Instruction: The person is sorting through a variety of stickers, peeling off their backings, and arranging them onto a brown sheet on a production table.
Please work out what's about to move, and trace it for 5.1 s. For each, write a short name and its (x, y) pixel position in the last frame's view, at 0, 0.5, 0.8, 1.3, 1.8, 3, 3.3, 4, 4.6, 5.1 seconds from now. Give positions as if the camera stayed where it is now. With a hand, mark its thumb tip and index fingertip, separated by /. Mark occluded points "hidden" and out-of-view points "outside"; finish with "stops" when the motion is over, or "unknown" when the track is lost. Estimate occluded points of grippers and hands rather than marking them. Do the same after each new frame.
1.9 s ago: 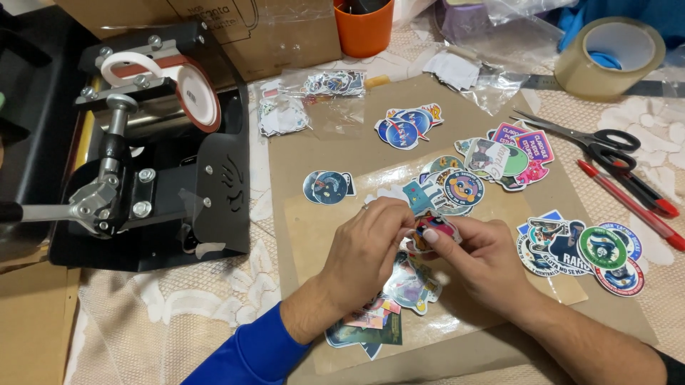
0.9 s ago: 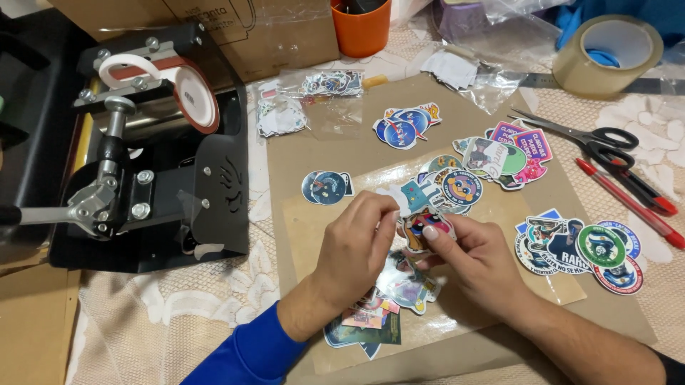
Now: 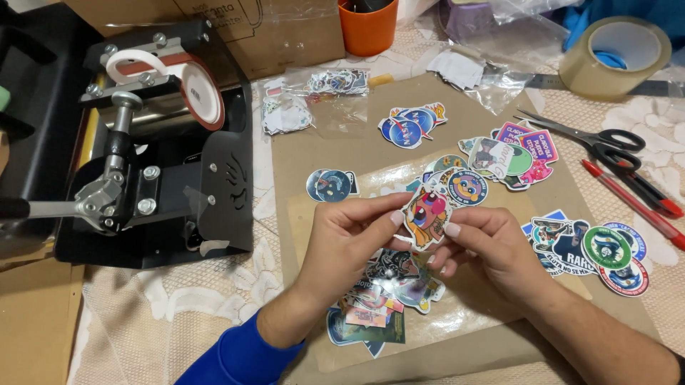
pink and orange doll sticker: (426, 217) (434, 236) (437, 243) (439, 242) (439, 233) (435, 238) (426, 234) (426, 239) (417, 244) (425, 248)
left hand: (401, 216)/(411, 196) (410, 229)/(422, 213) (415, 234)/(420, 215) (414, 233)/(420, 238) (419, 240)/(428, 244) (416, 246)/(422, 256) (402, 219)/(408, 226) (400, 217)/(410, 225) (400, 209)/(410, 219) (412, 219)/(422, 226)
right hand: (445, 230)/(437, 237) (438, 232)/(422, 232) (445, 242)/(429, 227) (443, 250)/(434, 226) (444, 245)/(436, 238) (431, 252)/(437, 251) (433, 331)/(412, 312) (460, 230)/(442, 227) (444, 259)/(430, 246) (428, 243)/(426, 227)

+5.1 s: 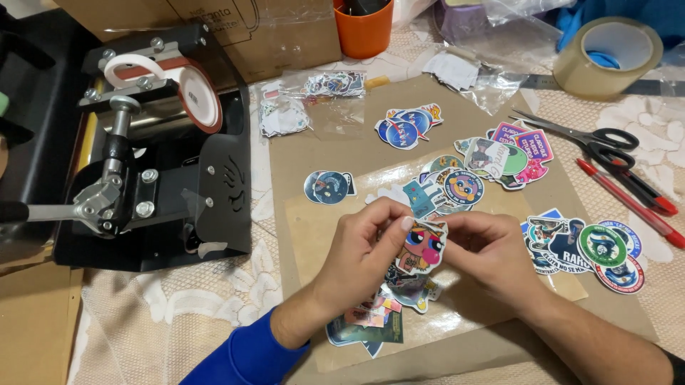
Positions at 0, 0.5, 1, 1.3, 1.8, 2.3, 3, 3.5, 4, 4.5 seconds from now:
pink and orange doll sticker: (422, 247) (411, 252) (382, 205) (367, 196) (372, 219) (379, 227) (389, 206) stops
pink and orange doll sticker: (426, 237) (449, 202) (446, 195) hidden hidden hidden (437, 200) (449, 191) stops
black and white illustrated sticker: hidden hidden hidden hidden hidden hidden hidden (379, 270) (393, 272) (412, 223)
left hand: (408, 218)/(418, 225) (405, 228)/(402, 192) (365, 188)/(363, 173) (357, 198)/(358, 167) (355, 213)/(375, 185) (364, 224)/(390, 187) (378, 208)/(372, 167) (382, 309)/(376, 234) (384, 317)/(380, 248) (391, 235)/(392, 199)
right hand: (425, 242)/(423, 226) (442, 198)/(444, 177) (437, 204)/(436, 166) (405, 238)/(402, 193) (413, 226)/(409, 188) (404, 236)/(401, 185) (442, 190)/(433, 185) (401, 296)/(393, 252) (405, 270)/(399, 255) (428, 233)/(421, 202)

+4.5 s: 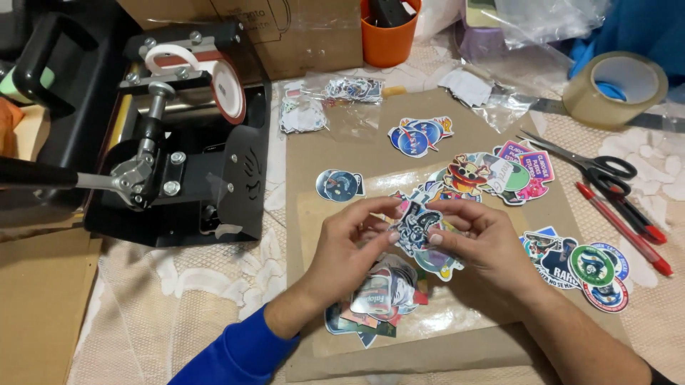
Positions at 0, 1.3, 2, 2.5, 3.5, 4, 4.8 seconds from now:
black and white illustrated sticker: (417, 226) (434, 193) (421, 188) (422, 192) (424, 198) stops
blue and pink portrait sticker: hidden hidden (455, 182) (421, 206) (505, 264) (528, 278) (528, 278)
green and purple rectangular sticker: hidden hidden hidden hidden (511, 210) (504, 240) (452, 258)
left hand: (397, 235)/(401, 201) (420, 213)/(424, 192) (415, 202)/(409, 178) (428, 221)/(430, 189) (488, 279)/(492, 272) (473, 222)/(474, 190) (428, 246)/(444, 253)
right hand: (431, 236)/(427, 207) (451, 216)/(457, 207) (472, 198)/(476, 192) (438, 225)/(437, 210) (559, 228)/(542, 176) (550, 250)/(549, 207) (479, 240)/(469, 230)

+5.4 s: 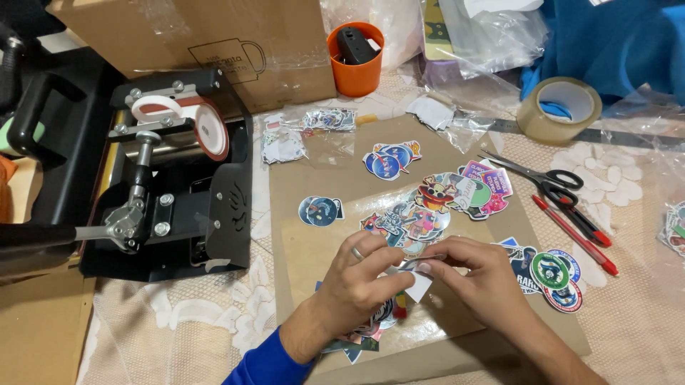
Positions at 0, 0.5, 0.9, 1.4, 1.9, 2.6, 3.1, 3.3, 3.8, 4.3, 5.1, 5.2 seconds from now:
green and purple rectangular sticker: (415, 284) (399, 279) (399, 273) (388, 211) stops
round cartoon duck sticker: (420, 262) (435, 249) (442, 247) (450, 184) stops
Falopita label sticker: (356, 311) (356, 311) (356, 311) (356, 311) (351, 311) (355, 298) (384, 253) (387, 252) (390, 256) (447, 202) stops
red and white basketball sticker: hidden hidden hidden hidden (353, 291) (353, 274) (363, 245) (369, 252) (368, 245) (369, 245) (375, 269) (377, 269)
navy Mavericks logo sticker: (381, 302) (381, 302) (381, 302) (381, 302) (378, 304) (383, 285) (388, 227) (395, 234) (380, 226) (383, 229) (388, 244) (388, 247)
left hand: (401, 267)/(407, 277) (380, 264)/(391, 273) (383, 267)/(392, 274) (374, 245)/(380, 213) (349, 332)/(350, 284) (363, 282)/(341, 258) (367, 239)/(388, 227) (372, 246)/(394, 235) (362, 238)/(385, 233) (383, 257)/(385, 231) (371, 251)/(391, 249) (373, 252)/(396, 239)
right hand: (421, 265)/(421, 261) (440, 245)/(438, 226) (455, 233)/(442, 222) (447, 239)/(459, 195) (375, 327)/(377, 286) (393, 283)/(388, 290) (386, 265)/(397, 239) (388, 266)/(405, 256) (402, 259)/(404, 252) (402, 249)/(404, 232) (398, 260)/(391, 261) (399, 259)/(390, 263)

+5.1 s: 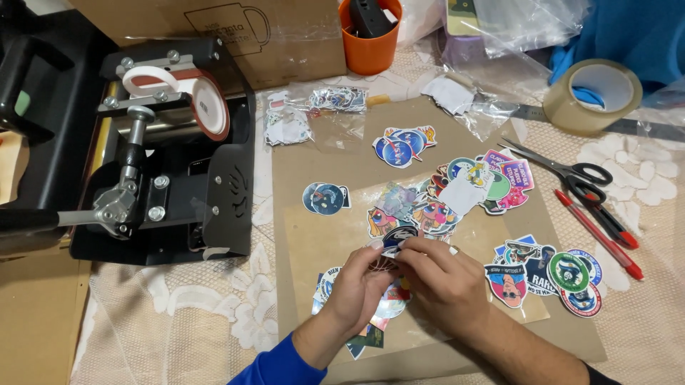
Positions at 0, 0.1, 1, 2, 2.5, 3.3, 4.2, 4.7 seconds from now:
red and white basketball sticker: (383, 263) (385, 264) (392, 265) (448, 198) stops
navy Mavericks logo sticker: (399, 238) (399, 242) (399, 241) (380, 234) (408, 247) (415, 247) (459, 171) (459, 171)
white and purple sticker bunch: hidden hidden hidden (378, 290) (378, 290) (378, 290) (369, 282) (355, 253)
red, yellow and green sticker: (402, 290) (402, 290) (402, 290) (402, 290) (402, 290) (402, 290) (403, 282) (388, 238)
left hand: (380, 244)/(401, 243) (382, 246)/(406, 232) (387, 245)/(408, 248) (366, 230)/(370, 215) (386, 238)/(395, 231) (390, 246)/(396, 235) (364, 292)/(369, 265) (354, 253)/(347, 240)
right hand: (409, 257)/(402, 258) (411, 256)/(401, 259) (406, 263)/(407, 268) (448, 207)/(464, 176) (413, 240)/(415, 223) (426, 227)/(422, 221) (384, 303)/(384, 265) (389, 272)/(384, 251)

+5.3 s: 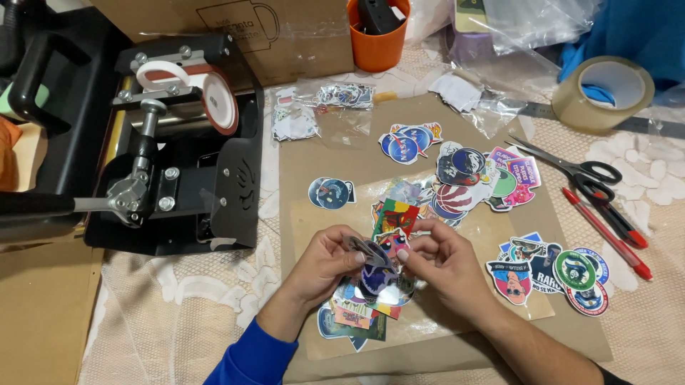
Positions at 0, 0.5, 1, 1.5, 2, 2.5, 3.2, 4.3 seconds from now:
white and purple sticker bunch: (374, 263) (376, 262) (396, 223) (431, 200) (431, 200) (431, 200) (431, 200) hidden
red, yellow and green sticker: (396, 217) (394, 218) (451, 172) stops
blue sticker with white lettering: hidden hidden (383, 281) (385, 283) (382, 276) (377, 249) (362, 235) (391, 187)
dark green and black character sticker: hidden hidden hidden hidden hidden (390, 281) (397, 273) (431, 207)
left hand: (366, 256)/(360, 251) (371, 257)/(368, 245) (395, 222)/(388, 190) (371, 308)/(381, 260) (371, 290)/(378, 269) (352, 254)/(359, 245) (338, 244)/(343, 245) (374, 193)/(379, 187)
right hand: (402, 255)/(406, 235) (403, 268)/(393, 226) (406, 231)/(396, 205) (440, 217)/(466, 165) (403, 304)/(389, 254) (400, 297)/(394, 243) (396, 290)/(397, 255) (449, 206)/(441, 205)

